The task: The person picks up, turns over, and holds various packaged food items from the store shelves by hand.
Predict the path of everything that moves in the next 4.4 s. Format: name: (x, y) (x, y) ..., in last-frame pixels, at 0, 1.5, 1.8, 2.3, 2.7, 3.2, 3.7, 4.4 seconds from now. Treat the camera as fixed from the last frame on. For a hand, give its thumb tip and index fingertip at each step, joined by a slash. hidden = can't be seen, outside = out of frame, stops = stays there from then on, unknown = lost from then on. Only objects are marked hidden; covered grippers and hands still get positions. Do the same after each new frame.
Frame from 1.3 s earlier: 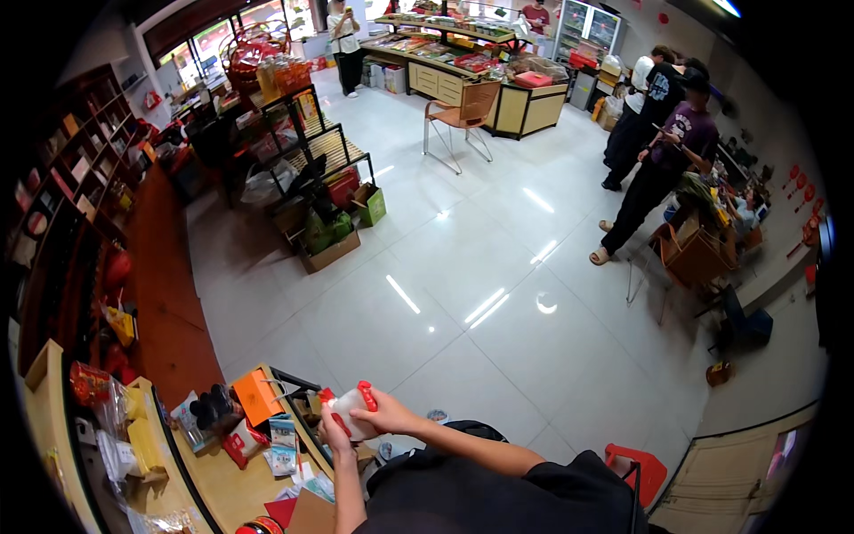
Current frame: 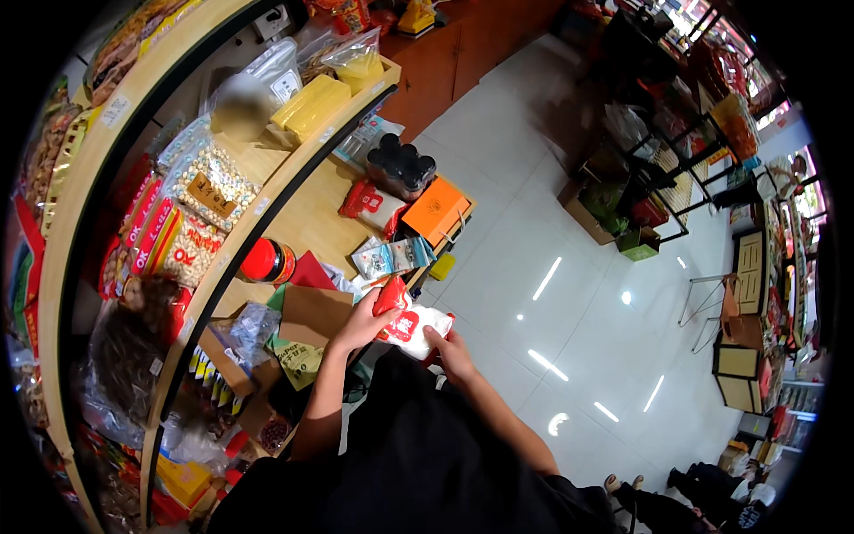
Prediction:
red and white sugar bag: (412, 324) (374, 202) stops
clear lotus seed bag with brown label: (213, 191) (213, 191) (213, 191) (213, 191) (213, 191) (216, 183) (222, 166) (236, 154)
left hand: (399, 310)/(397, 294) (399, 216)/(377, 191) (388, 211)/(372, 194) (364, 289)/(364, 279) (246, 219)/(222, 207) (248, 215)/(207, 214) (244, 193)/(210, 194) (241, 181)/(218, 182)
right hand: (427, 326)/(423, 326) (450, 306)/(447, 302) (478, 321)/(475, 318) (458, 298)/(454, 296) (400, 251)/(393, 248) (286, 191)/(280, 181) (245, 190)/(250, 146) (250, 174)/(264, 149)

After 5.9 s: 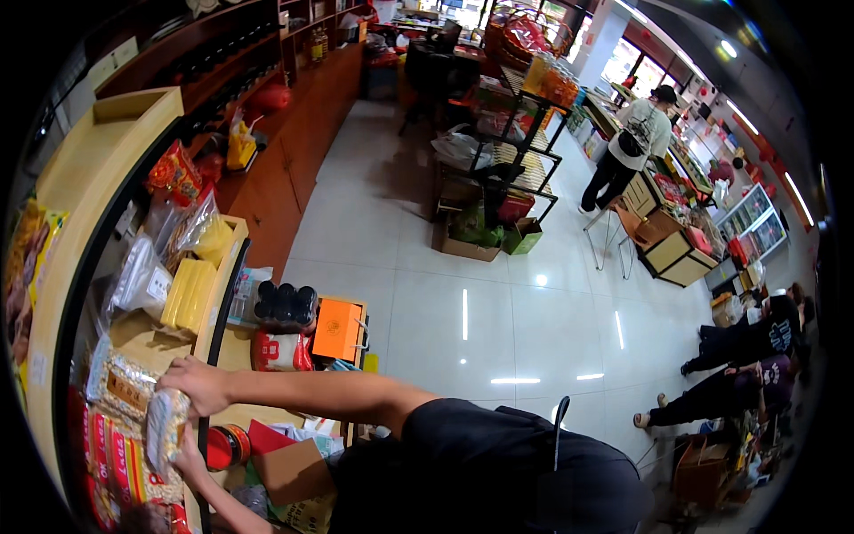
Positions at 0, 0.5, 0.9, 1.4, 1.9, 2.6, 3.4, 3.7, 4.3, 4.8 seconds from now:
clear lotus seed bag with brown label: (166, 427) (332, 389) (343, 394) (337, 427) (341, 433) (308, 429) (267, 405) stops
left hand: (182, 423)/(163, 412) (351, 414)/(331, 394) (349, 407)/(349, 402) (351, 442)/(354, 441) (357, 437)/(354, 438) (336, 427)/(325, 439) (306, 422)/(289, 424) (369, 453)/(367, 451) (381, 485)/(378, 484) (390, 508)/(386, 511)
right hand: (186, 419)/(164, 393) (350, 412)/(343, 382) (367, 408)/(360, 390) (359, 427)/(350, 414) (362, 428)/(357, 411) (341, 419)/(323, 399) (321, 401)/(308, 394) (380, 357)/(373, 358) (319, 373)/(312, 373) (357, 434)/(353, 425)

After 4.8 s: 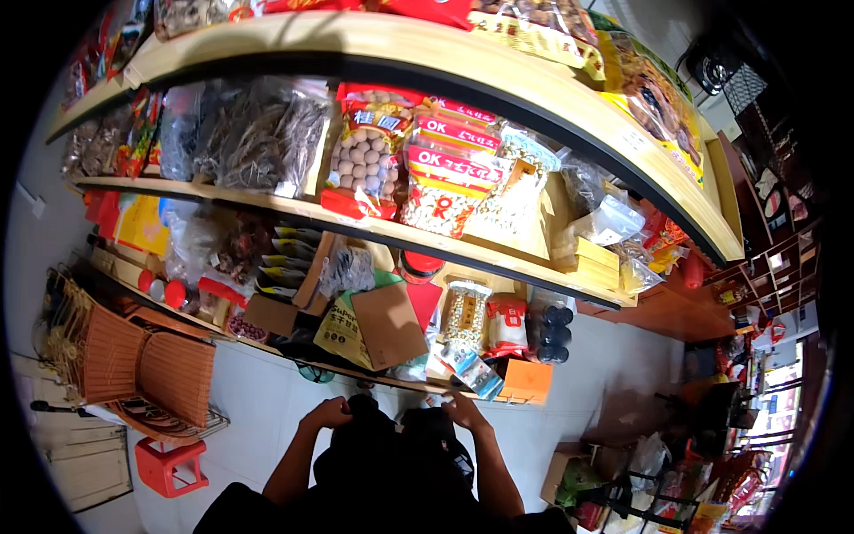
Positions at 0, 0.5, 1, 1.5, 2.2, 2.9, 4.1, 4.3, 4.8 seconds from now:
red and yellow OK nut bag: (446, 192) (446, 192) (449, 190) (455, 191) (471, 322) (471, 363) (467, 348) (473, 349) (435, 319)
left hand: (350, 418)/(344, 411) (371, 335)/(374, 315) (430, 216)/(416, 180) (437, 212)/(427, 183) (446, 326)/(446, 288) (425, 363)/(433, 348) (409, 377)/(406, 362) (411, 373)/(404, 360) (383, 331)/(382, 332)
right hand: (440, 402)/(444, 396) (481, 293)/(478, 288) (452, 231)/(472, 213) (449, 222)/(465, 212) (470, 343)/(473, 334) (448, 380)/(454, 367) (424, 389)/(428, 380) (424, 384)/(430, 375) (392, 344)/(400, 335)

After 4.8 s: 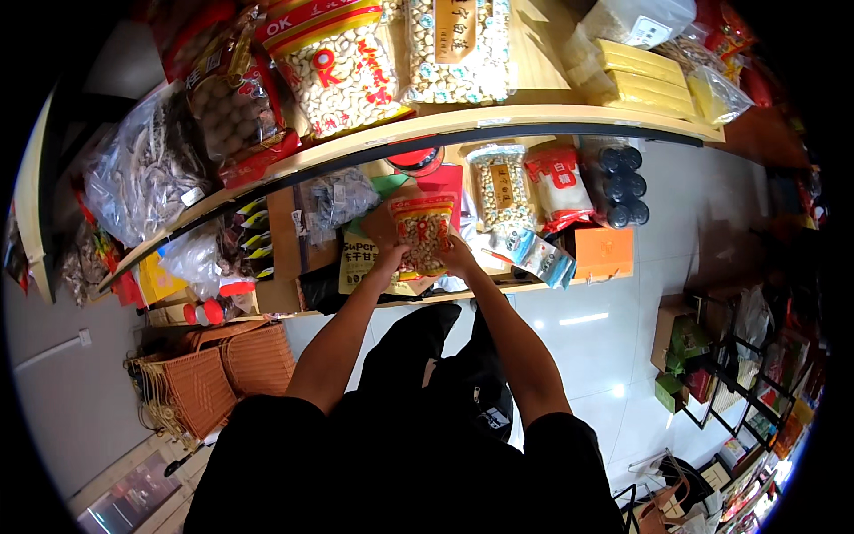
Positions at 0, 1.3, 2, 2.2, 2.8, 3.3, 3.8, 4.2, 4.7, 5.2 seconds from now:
left hand: (405, 245)/(407, 246) (351, 294)/(353, 294) (170, 463)/(165, 456) outside outside outside outside outside outside outside
right hand: (424, 253)/(432, 236) (530, 297)/(530, 296) (524, 303)/(523, 301) (522, 306)/(521, 303) (500, 294)/(498, 292) (501, 298)/(499, 296) (513, 305)/(513, 302) (512, 304)/(510, 301) (505, 306)/(504, 303) (498, 301)/(496, 299)

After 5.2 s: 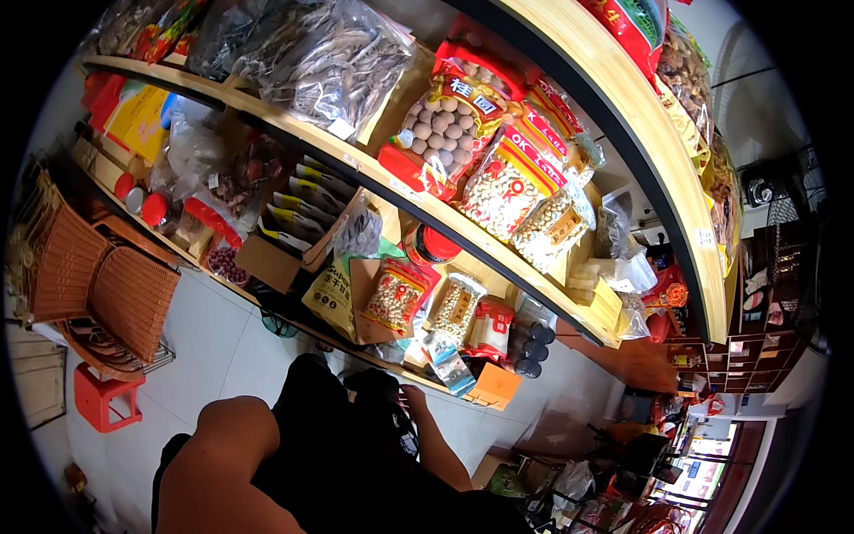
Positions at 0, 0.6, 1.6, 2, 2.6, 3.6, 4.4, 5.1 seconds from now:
red and yellow OK nut bag: (511, 186) (511, 186) (511, 186) (511, 186) (511, 186) (511, 186) (498, 185) (544, 258)
right hand: (402, 387)/(398, 385) (399, 381)/(395, 379) (398, 385)/(395, 383) (402, 394)/(400, 390) (397, 413)/(394, 409) (474, 364)/(475, 356) (500, 241)/(503, 238) (508, 259)/(527, 250)

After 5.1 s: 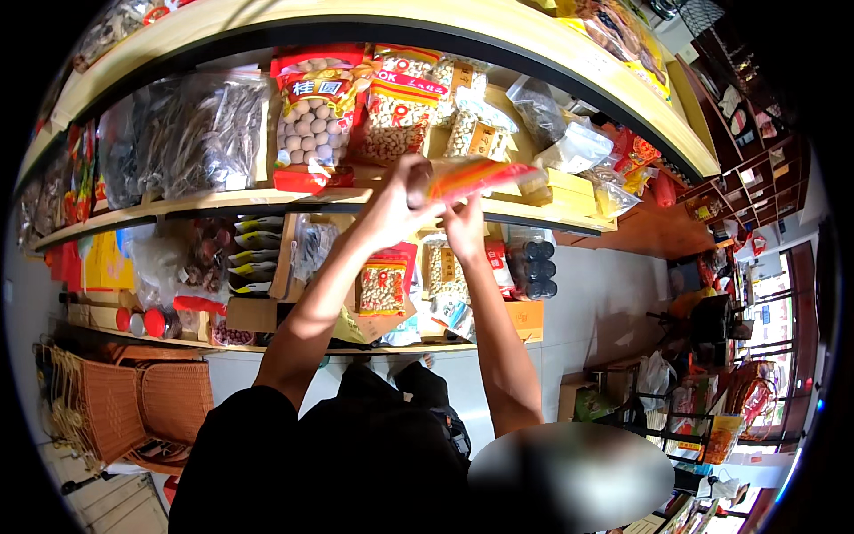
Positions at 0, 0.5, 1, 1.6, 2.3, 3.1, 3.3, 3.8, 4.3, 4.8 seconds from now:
red and yellow OK nut bag: (470, 179) (382, 322) (383, 303) (379, 283) stops
left hand: (443, 206)/(429, 163) (383, 342)/(382, 325) (376, 314)/(368, 302) (358, 303)/(345, 285) (373, 322)/(378, 322) (357, 344)/(360, 344) (336, 346)/(341, 344) (323, 346)/(328, 346) (347, 330)/(350, 331) (381, 246)/(384, 230)
right hand: (441, 198)/(459, 180) (404, 358)/(406, 335) (392, 332)/(403, 324) (415, 332)/(418, 324) (485, 370)/(482, 369) outside outside unknown

